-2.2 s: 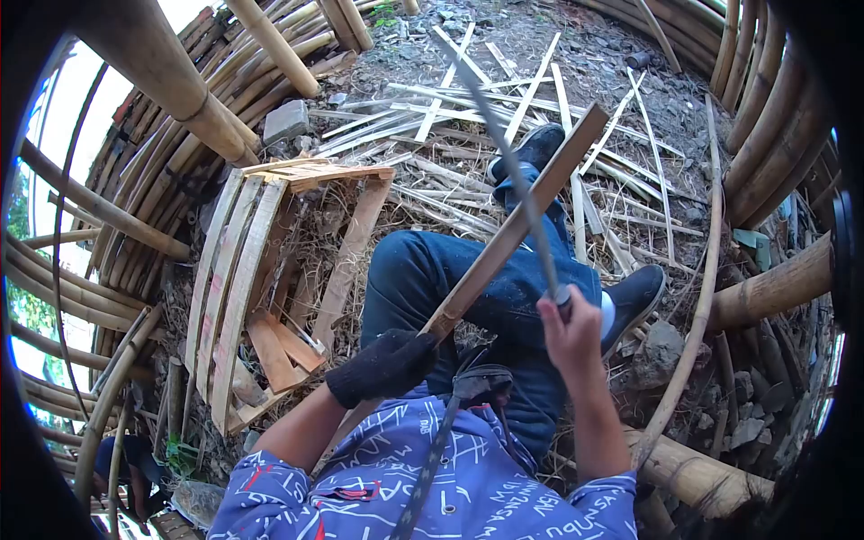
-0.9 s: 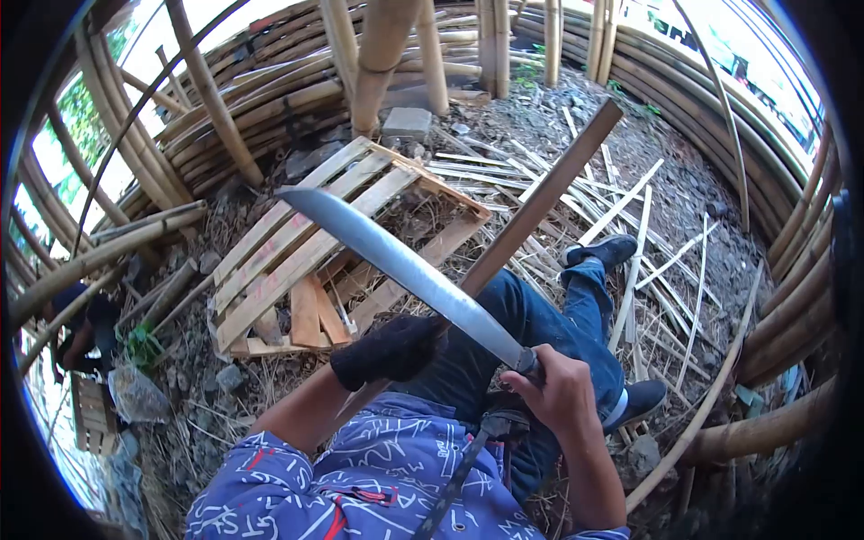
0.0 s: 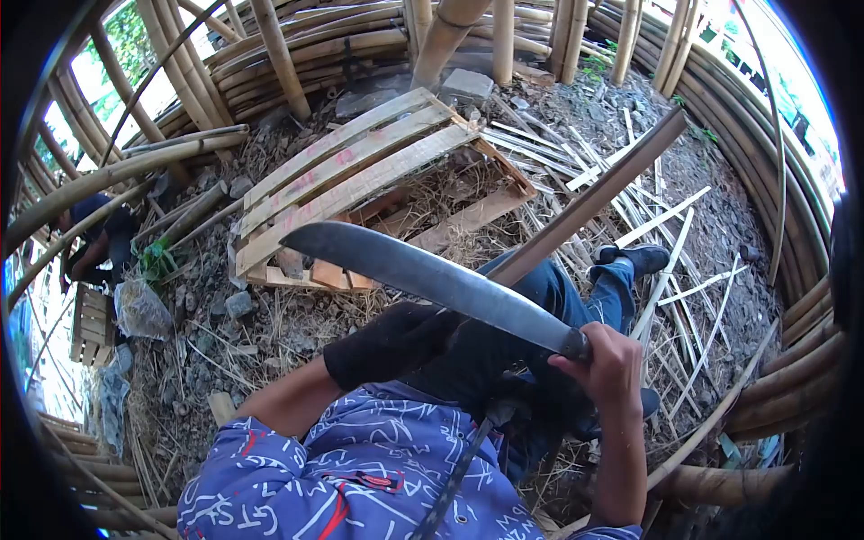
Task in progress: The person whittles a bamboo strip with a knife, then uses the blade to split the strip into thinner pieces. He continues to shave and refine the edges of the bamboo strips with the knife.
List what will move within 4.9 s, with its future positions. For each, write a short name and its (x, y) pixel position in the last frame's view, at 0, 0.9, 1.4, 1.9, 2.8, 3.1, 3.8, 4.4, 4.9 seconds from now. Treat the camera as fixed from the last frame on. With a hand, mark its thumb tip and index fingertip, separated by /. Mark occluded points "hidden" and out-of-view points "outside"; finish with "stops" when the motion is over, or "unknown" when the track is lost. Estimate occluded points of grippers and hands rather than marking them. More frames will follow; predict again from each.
machete knife: (448, 283) (431, 223) (405, 272) (413, 249) (456, 271) (464, 270) (438, 233) (442, 244) (466, 246)
long bamboo strip: (520, 263) (469, 261) (478, 265) (493, 256) (513, 250) (511, 244) (501, 233) (502, 240) (522, 245)
left hand: (451, 308)/(443, 347) (417, 335)/(416, 348) (420, 320)/(420, 334) (429, 328)/(437, 316) (465, 286)/(465, 308) (462, 286)/(460, 302) (463, 274)/(462, 296) (458, 278)/(457, 299) (478, 274)/(476, 294)
right hand: (546, 357)/(584, 336) (503, 336)/(542, 323) (500, 332)/(538, 317) (503, 334)/(541, 324) (538, 328)/(580, 320) (542, 329)/(583, 322) (513, 311)/(553, 308) (511, 317)/(549, 313) (533, 327)/(573, 322)

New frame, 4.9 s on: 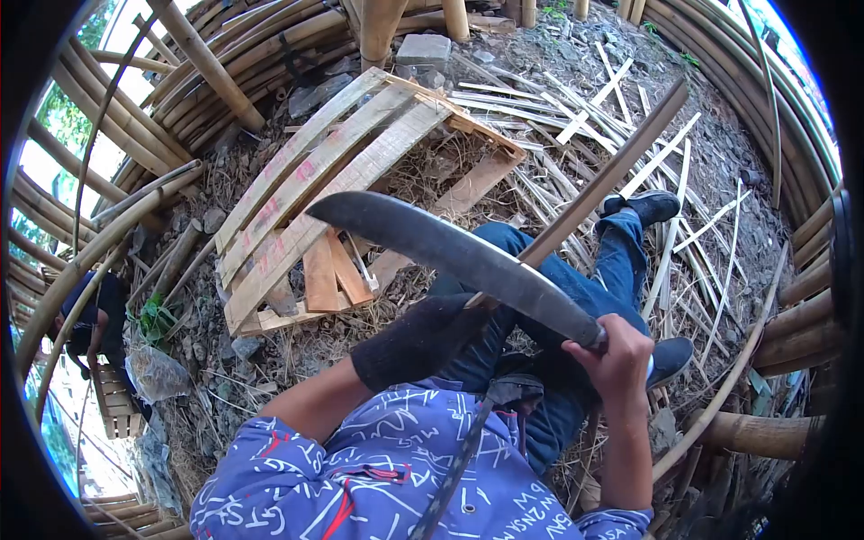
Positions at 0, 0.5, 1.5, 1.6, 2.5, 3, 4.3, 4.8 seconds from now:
machete knife: (466, 259) (510, 272) (487, 278) (504, 279) (511, 265) (524, 256) (516, 255) (538, 275)
long bamboo strip: (533, 255) (576, 274) (572, 286) (575, 288) (577, 288) (591, 292) (582, 280) (567, 261)
left hand: (488, 304)/(488, 321) (523, 330)/(532, 319) (530, 335)/(530, 346) (529, 338)/(524, 350) (527, 345)/(526, 349) (526, 348)/(517, 355) (515, 345)/(506, 351) (500, 331)/(490, 342)
right hand: (558, 342)/(601, 325) (592, 358)/(635, 347) (573, 366)/(609, 355) (580, 362)/(614, 350) (578, 367)/(606, 350) (594, 351)/(621, 335) (589, 354)/(621, 344) (602, 359)/(636, 349)

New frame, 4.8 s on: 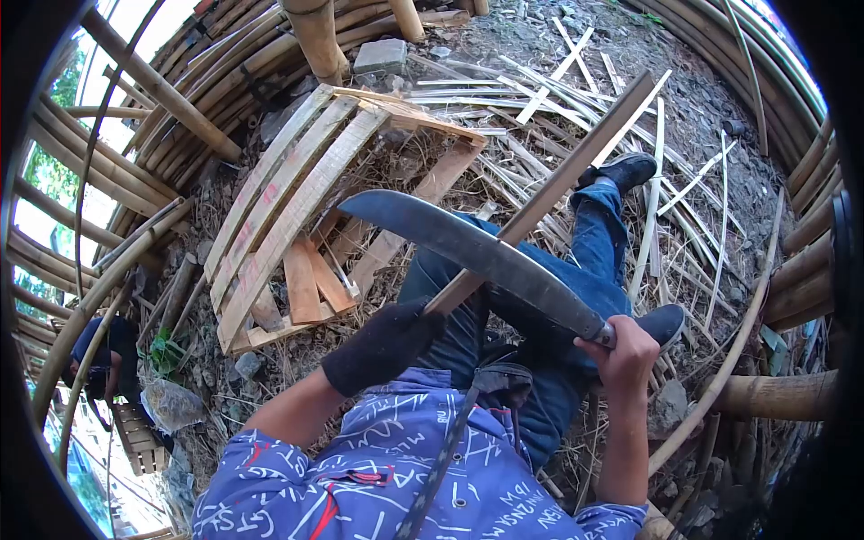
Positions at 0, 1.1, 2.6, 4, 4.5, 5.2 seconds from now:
machete knife: (486, 258) (645, 193) (510, 204) (469, 234) (444, 245) (463, 246)
long bamboo strip: (506, 239) (469, 294) (495, 298) (480, 276) (498, 270) (490, 293)
left hand: (442, 319)/(438, 332) (420, 339)/(415, 350) (439, 369)/(426, 369) (427, 352)/(418, 347) (432, 354)/(431, 344) (439, 332)/(428, 359)
right hand: (569, 338)/(608, 323) (645, 291)/(649, 308) (540, 320)/(554, 335) (537, 334)/(566, 330) (522, 341)/(554, 334) (543, 320)/(578, 316)

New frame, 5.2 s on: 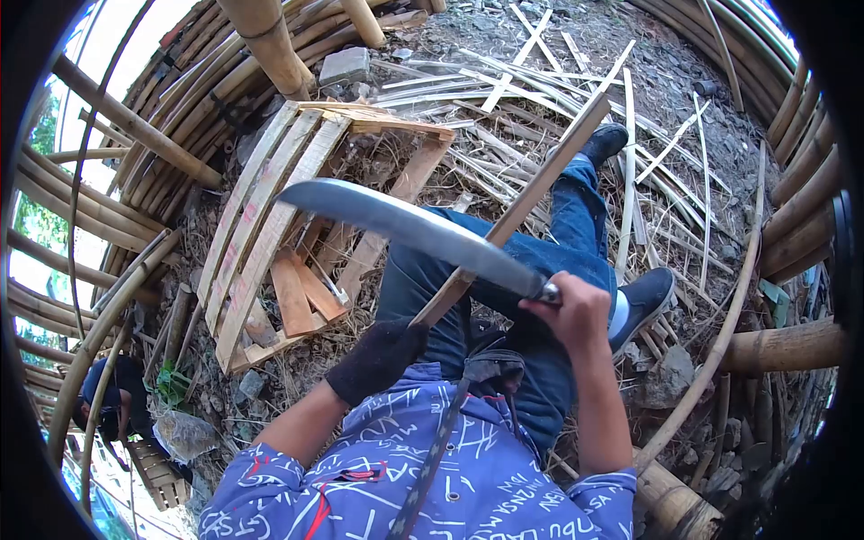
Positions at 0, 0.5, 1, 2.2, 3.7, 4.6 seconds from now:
machete knife: (432, 236) (463, 203) (477, 226) (656, 218) (601, 243) (608, 239)
long bamboo strip: (464, 278) (508, 286) (515, 291) (497, 235) (489, 259) (547, 260)
left hand: (418, 322)/(413, 351) (459, 322)/(441, 348) (468, 330)/(451, 360) (458, 271)/(455, 307) (384, 321)/(374, 284) (480, 287)/(466, 292)
right hand: (522, 299)/(558, 290) (552, 299)/(581, 296) (564, 316)/(590, 318) (638, 316)/(631, 341) (552, 324)/(554, 337) (579, 327)/(570, 344)

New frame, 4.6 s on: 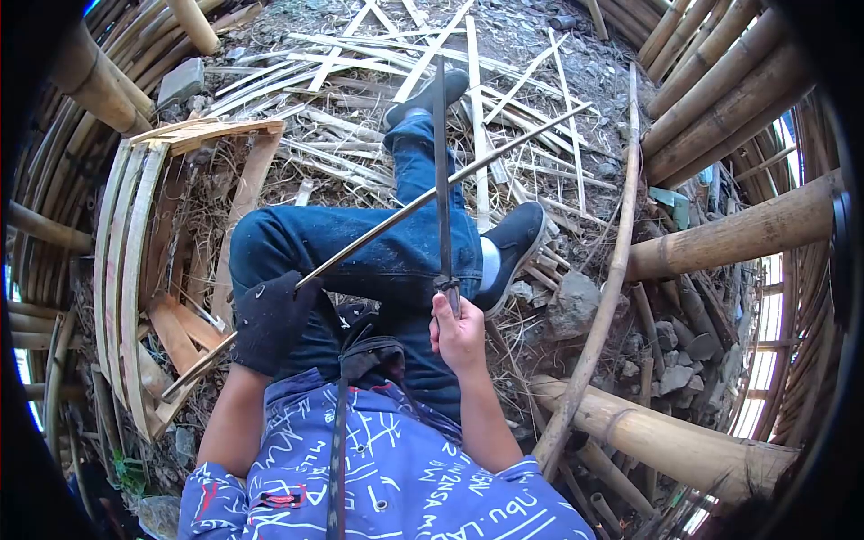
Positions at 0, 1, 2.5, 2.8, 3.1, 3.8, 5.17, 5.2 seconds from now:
machete knife: (443, 189) (356, 216) (371, 199) (327, 204) (288, 196) (213, 238) (200, 273) (199, 281)
long bamboo strip: (378, 231) (365, 253) (351, 249) (339, 255) (306, 248) (266, 294) (260, 355) (258, 364)
left hand: (313, 280)/(303, 289) (330, 280)/(318, 280) (334, 269)/(321, 277) (328, 274)/(321, 276) (286, 280)/(279, 277) (251, 343)/(242, 319) (250, 393)/(257, 390) (248, 400)/(254, 394)
right hand: (434, 291)/(433, 310) (385, 290)/(394, 292) (410, 266)/(431, 281) (385, 268)/(407, 270) (357, 275)/(374, 265) (313, 317)/(360, 304) (308, 385)/(358, 369) (306, 391)/(356, 375)

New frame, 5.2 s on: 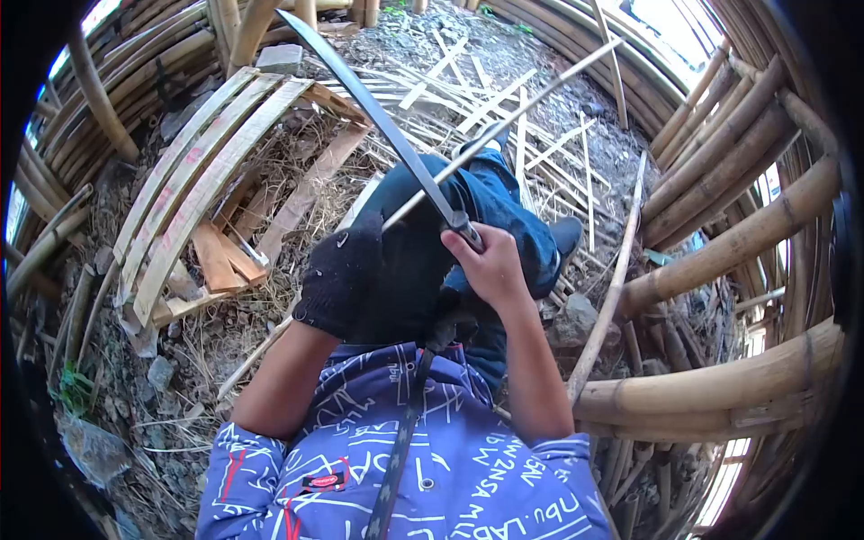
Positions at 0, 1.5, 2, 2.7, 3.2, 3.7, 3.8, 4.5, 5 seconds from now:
machete knife: (394, 136) (356, 135) (422, 108) (377, 136) (379, 139) (387, 135) (387, 131) (391, 135) (388, 152)
long bamboo strip: (416, 200) (391, 168) (392, 165) (392, 168) (358, 177) (372, 184) (379, 183) (396, 175) (404, 176)
left hand: (392, 224)/(374, 242) (371, 191)/(367, 178) (382, 178)/(372, 174) (383, 186)/(371, 174) (318, 213)/(311, 178) (323, 225)/(302, 226) (330, 231)/(311, 236) (362, 212)/(345, 216) (375, 205)/(354, 211)
right hand: (438, 235)/(462, 251) (413, 176)/(439, 195) (451, 157)/(468, 179) (433, 182)/(457, 200) (426, 188)/(448, 207) (428, 187)/(450, 208) (427, 187)/(447, 210) (437, 189)/(461, 211) (438, 202)/(457, 219)

